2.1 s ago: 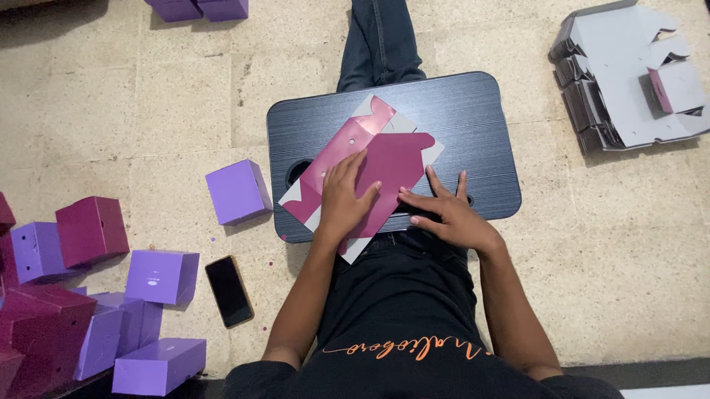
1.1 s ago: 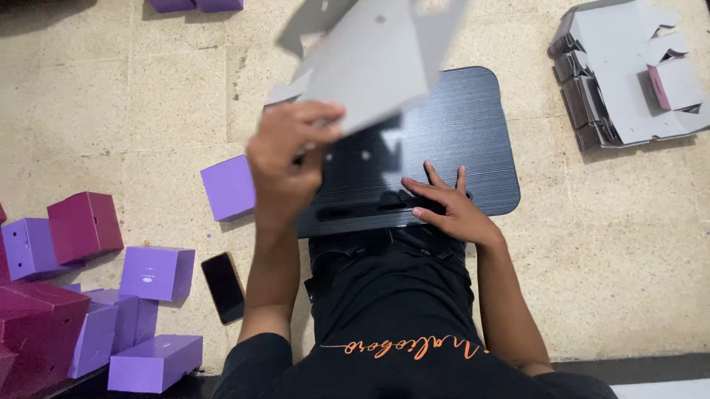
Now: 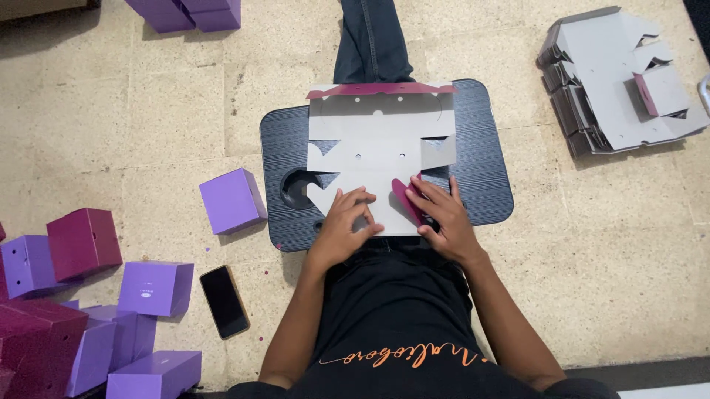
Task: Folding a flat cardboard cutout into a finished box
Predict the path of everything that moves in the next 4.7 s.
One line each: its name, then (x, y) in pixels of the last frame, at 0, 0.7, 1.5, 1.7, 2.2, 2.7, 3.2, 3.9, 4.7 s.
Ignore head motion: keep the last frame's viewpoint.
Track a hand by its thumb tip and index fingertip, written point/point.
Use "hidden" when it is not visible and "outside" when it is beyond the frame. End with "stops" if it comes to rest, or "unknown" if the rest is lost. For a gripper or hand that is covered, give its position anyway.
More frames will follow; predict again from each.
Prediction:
maroon and grey cardboard box cutout: (380, 157) (382, 155) (400, 130) stops
left hand: (386, 229)/(371, 225) (416, 223)/(402, 188) (416, 203)/(408, 157) (420, 204)/(408, 156) (418, 208)/(406, 156) (417, 207)/(408, 156) (418, 207)/(407, 157) (416, 199)/(409, 158) (417, 201)/(419, 171)
right hand: (415, 236)/(405, 193) (415, 212)/(410, 199) (418, 197)/(413, 184) (417, 188)/(411, 176) (415, 201)/(409, 176) (414, 192)/(410, 172) (418, 183)/(411, 171) (420, 174)/(422, 158) (426, 178)/(418, 159)

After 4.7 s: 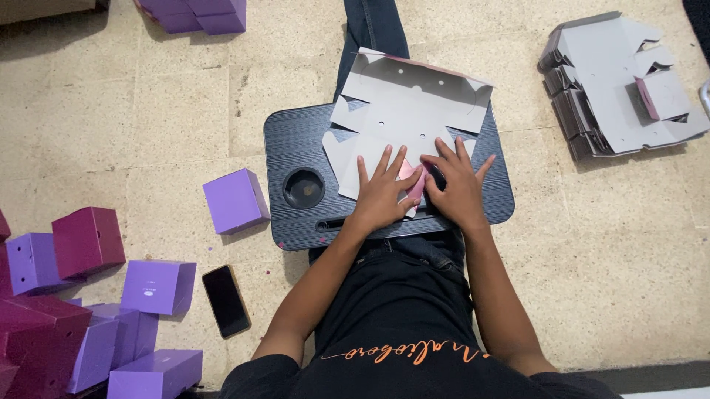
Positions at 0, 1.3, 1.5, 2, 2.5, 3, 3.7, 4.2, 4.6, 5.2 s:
maroon and grey cardboard box cutout: (405, 131) (404, 131) (405, 131) (402, 139) (398, 144) (399, 142) (403, 124) (404, 126) stops
left hand: (419, 202)/(422, 172) (419, 203)/(422, 174) (419, 206)/(421, 173) (414, 216)/(418, 181) (416, 222)/(418, 188) (420, 216)/(420, 183) (427, 195)/(426, 162) (425, 199)/(425, 166) (427, 217)/(424, 167) (418, 197)/(416, 176)
right hand: (428, 179)/(421, 160) (428, 177)/(421, 161) (428, 175)/(422, 162) (428, 174)/(423, 164) (429, 171)/(429, 162) (427, 173)/(432, 155) (427, 174)/(432, 155) (427, 172)/(434, 153) (414, 184)/(443, 134) (411, 196)/(413, 152)

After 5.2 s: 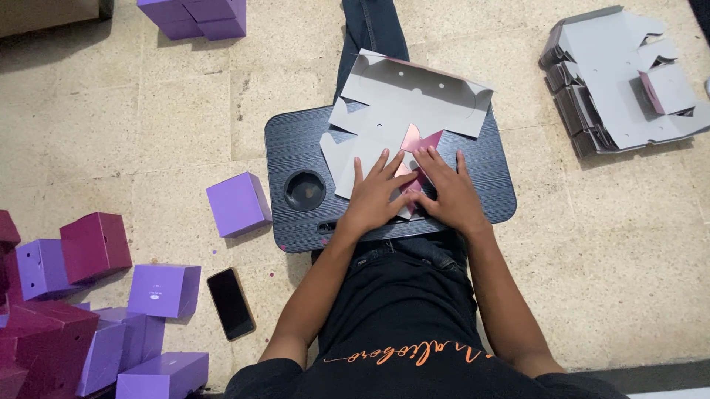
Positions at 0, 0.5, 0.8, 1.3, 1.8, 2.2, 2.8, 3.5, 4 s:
maroon and grey cardboard box cutout: (403, 132) (402, 131) (403, 132) (400, 141) (395, 148) (399, 138) (402, 134) (398, 150) (398, 152)
left hand: (418, 197)/(417, 176) (415, 198)/(416, 157) unknown
right hand: (412, 196)/(413, 152) (412, 187)/(418, 147) (410, 186)/(425, 144) (405, 190)/(430, 140) (401, 197)/(424, 142) (415, 179)/(422, 144) (423, 176)/(427, 143) (418, 173)/(429, 142) (423, 173)/(445, 136)

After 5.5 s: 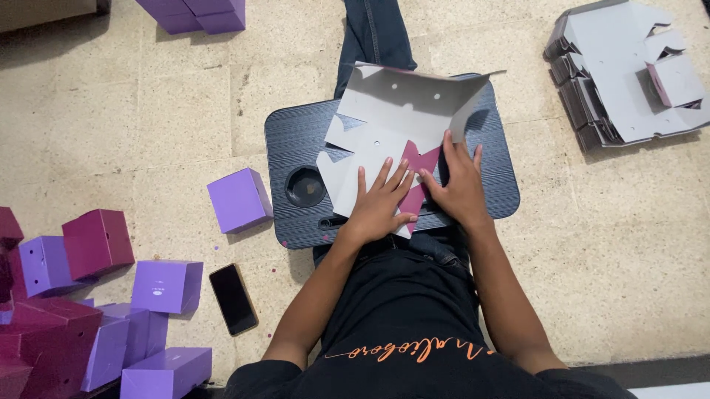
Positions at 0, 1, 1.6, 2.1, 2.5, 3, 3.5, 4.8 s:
maroon and grey cardboard box cutout: (399, 144) (396, 138) (396, 139) (385, 146) (383, 134) (381, 135) stops
left hand: (418, 219)/(413, 172) (416, 219)/(411, 173) (416, 219)/(410, 174) (377, 212)/(389, 173) (401, 202)/(400, 162) (408, 206)/(395, 169) (402, 219)/(386, 179) (400, 194)/(396, 160)
right hand: (419, 173)/(446, 131) (423, 142)/(435, 108) (402, 167)/(407, 131) (394, 193)/(399, 156) (399, 204)/(394, 174) (404, 211)/(405, 170) (413, 201)/(435, 162) (406, 151)/(421, 122)

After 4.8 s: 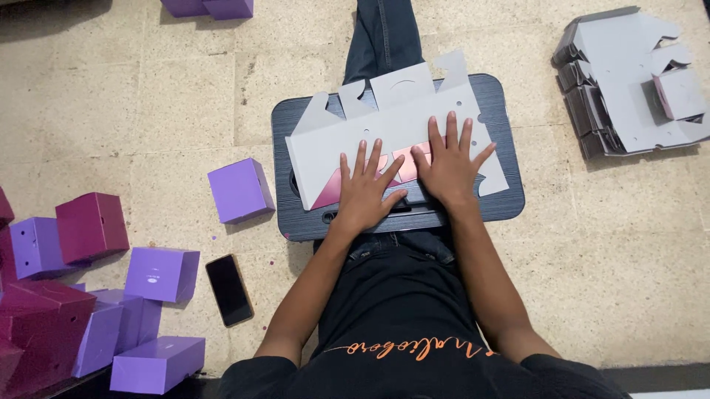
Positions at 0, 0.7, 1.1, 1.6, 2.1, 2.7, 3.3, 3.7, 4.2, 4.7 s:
maroon and grey cardboard box cutout: (394, 136) (394, 137) (394, 135) (392, 136) (392, 137) (380, 144) (376, 142) stops
left hand: (407, 191)/(404, 157) (406, 188)/(395, 152) (405, 187)/(390, 157) (404, 188)/(393, 163) (397, 184)/(394, 161) (378, 196)/(380, 172) (378, 192)/(378, 172) stops
right hand: (415, 148)/(431, 120) (409, 191)/(403, 183) (411, 186)/(406, 161) (413, 181)/(412, 161) (415, 182)/(416, 164) (478, 231)/(471, 181) (463, 172)/(489, 134) (453, 175)/(457, 157) (458, 170)/(456, 155) (460, 170)/(457, 154)

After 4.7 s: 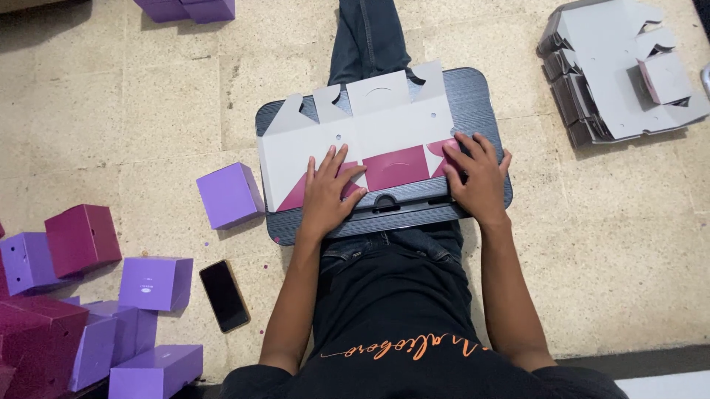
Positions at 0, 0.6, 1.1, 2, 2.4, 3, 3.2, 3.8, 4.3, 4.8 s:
maroon and grey cardboard box cutout: (359, 139) (360, 139) (363, 141) (376, 144) (389, 138) (391, 132) (392, 128) (385, 115) stops
left hand: (366, 190)/(366, 168) (368, 190)/(361, 167) (368, 192)/(363, 171) (398, 221)/(383, 176) (393, 198)/(386, 166) (379, 184)/(378, 161) (381, 184)/(378, 159) (371, 171)/(366, 148) (360, 166)/(357, 141) (368, 171)/(368, 146)
right hand: (446, 165)/(443, 150) (452, 164)/(446, 142) (446, 165)/(454, 136) (439, 196)/(455, 149) (406, 232)/(397, 206) (456, 197)/(467, 187) (434, 198)/(437, 191) (399, 218)/(401, 184) (392, 216)/(396, 179) (391, 214)/(395, 181)

